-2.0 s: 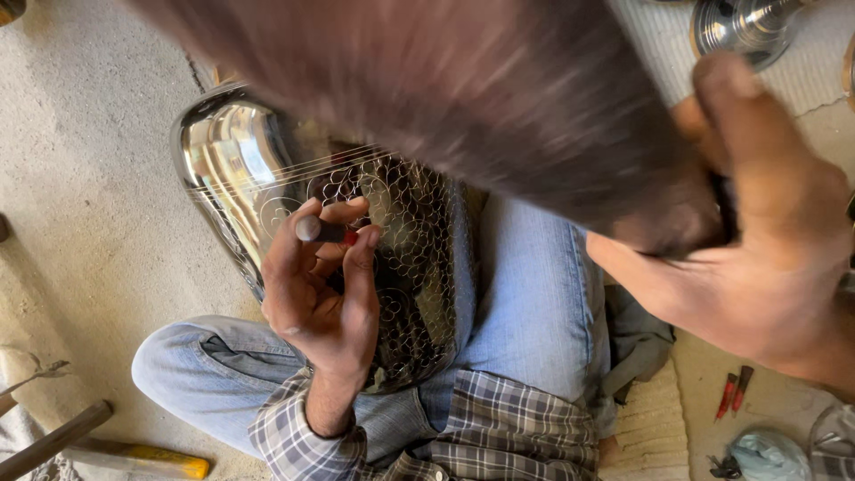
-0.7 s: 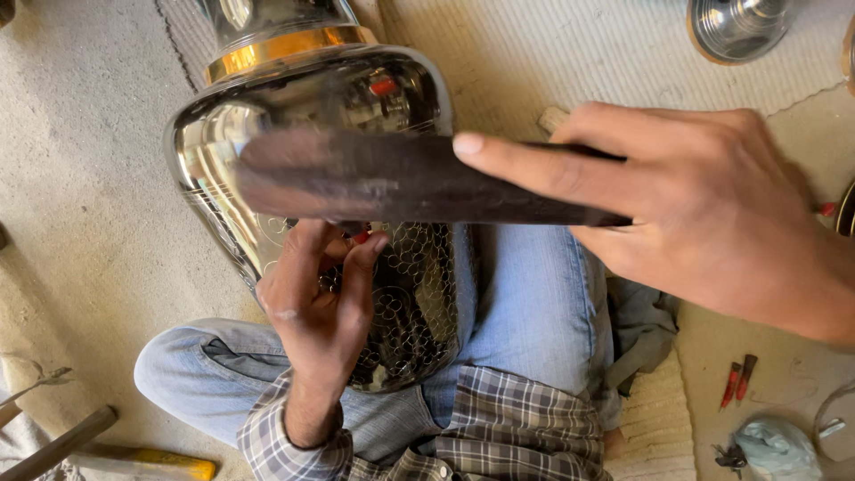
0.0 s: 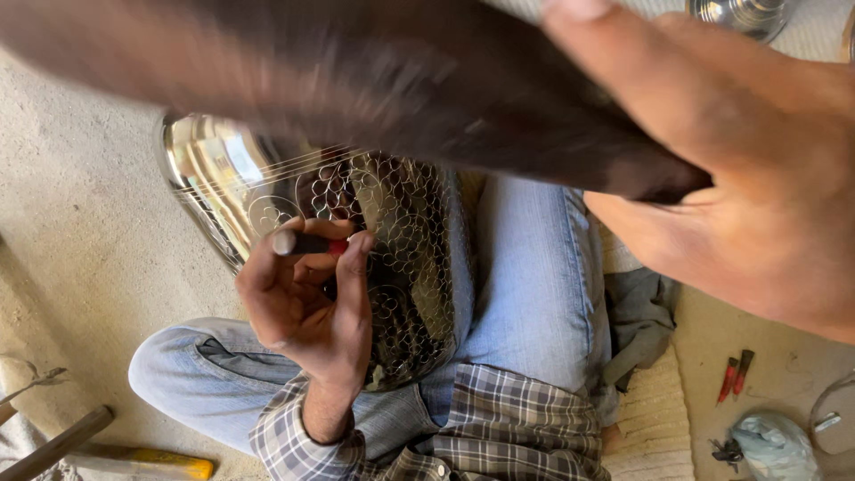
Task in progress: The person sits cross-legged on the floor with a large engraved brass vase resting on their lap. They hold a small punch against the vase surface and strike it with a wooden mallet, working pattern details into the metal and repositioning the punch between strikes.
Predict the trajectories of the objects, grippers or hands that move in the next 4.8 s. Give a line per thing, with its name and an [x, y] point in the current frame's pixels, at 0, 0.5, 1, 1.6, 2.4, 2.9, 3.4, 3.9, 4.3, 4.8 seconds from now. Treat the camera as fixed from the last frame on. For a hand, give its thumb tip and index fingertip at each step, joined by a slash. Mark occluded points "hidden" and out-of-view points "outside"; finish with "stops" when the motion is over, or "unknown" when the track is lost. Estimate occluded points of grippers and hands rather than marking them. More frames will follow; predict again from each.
dark wooden mallet: [387, 87] [511, 132] [534, 234] [542, 202] [450, 168] [515, 151] [563, 222] [588, 248] [548, 218] [455, 189]
small metal punch with red band: [313, 244] [405, 209] [452, 237] [322, 245] [361, 230] [396, 217] [451, 240] [468, 269] [397, 219] [368, 237]
left hand: [351, 241]/[292, 227] [405, 232]/[406, 189] [422, 251]/[462, 232] [358, 250]/[297, 223] [380, 239]/[349, 208] [404, 236]/[394, 195] [427, 257]/[466, 222] [444, 283]/[487, 259] [403, 235]/[401, 185] [372, 242]/[356, 203]
right hand: [580, 179]/[498, 72] [576, 224]/[571, 107] [558, 289]/[582, 222] [535, 282]/[581, 216] [561, 210]/[489, 131] [593, 237]/[570, 160] [553, 308]/[587, 223] [547, 323]/[604, 250] [564, 275]/[598, 226] [560, 220]/[505, 178]

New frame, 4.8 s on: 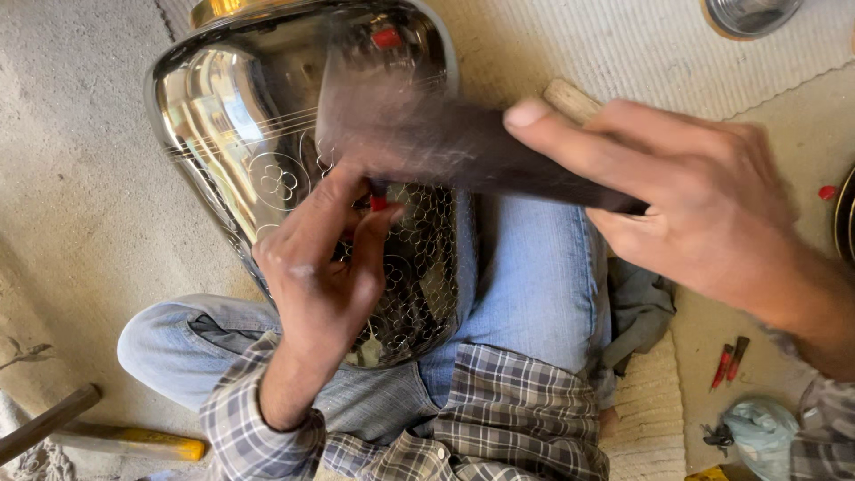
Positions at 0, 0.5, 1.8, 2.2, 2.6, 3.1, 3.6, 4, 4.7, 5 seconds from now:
dark wooden mallet: [474, 147] [387, 128] [539, 211] [539, 243] [556, 224] [568, 135] [401, 197] [434, 184] [542, 227] [596, 247]
small metal punch with red band: [378, 195] [338, 219] [445, 217] [467, 244] [403, 181] [393, 203] [335, 242] [353, 236] [447, 245] [459, 262]
left hand: [381, 203]/[368, 155] [357, 219]/[334, 198] [428, 241]/[456, 197] [438, 261]/[483, 231] [404, 207]/[407, 152] [394, 218]/[396, 177] [356, 239]/[312, 213] [375, 237]/[343, 213] [405, 249]/[458, 228] [425, 277]/[468, 248]
right hand: [583, 186]/[535, 129] [575, 165]/[447, 101] [579, 272]/[592, 201] [550, 300]/[598, 240] [567, 280]/[606, 222] [571, 236]/[607, 115] [558, 202]/[412, 173] [587, 218]/[482, 165] [563, 299]/[585, 230] [548, 321]/[596, 253]

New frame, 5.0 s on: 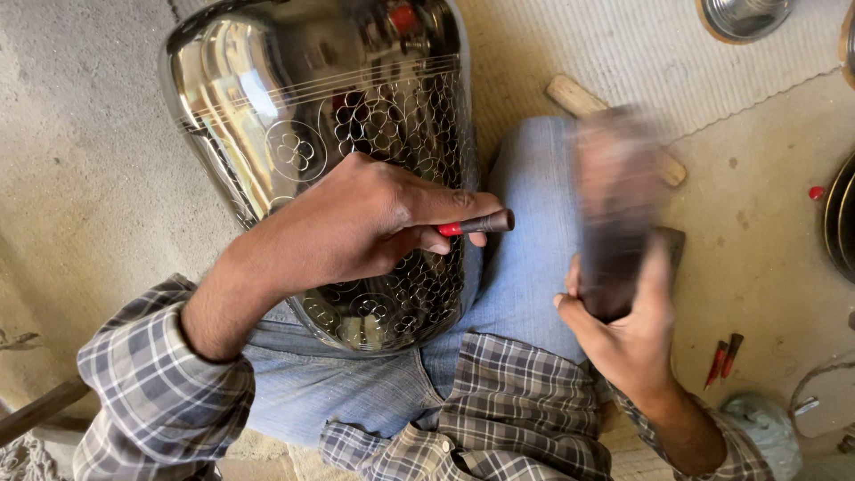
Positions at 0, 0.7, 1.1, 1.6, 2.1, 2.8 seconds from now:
dark wooden mallet: [615, 214] [528, 165] [455, 142] [368, 149] [537, 174] [609, 274]
small metal punch with red band: [477, 224] [424, 194] [365, 200] [331, 231] [418, 209] [465, 260]
left hand: [441, 243]/[488, 208] [410, 213]/[428, 165] [374, 206]/[360, 167] [360, 229]/[316, 205] [413, 222]/[419, 184] [418, 264]/[477, 252]
right hand: [566, 294]/[615, 220] [593, 229]/[613, 146] [561, 188]/[496, 103] [571, 179]/[431, 126] [588, 255]/[596, 149] [564, 314]/[595, 275]

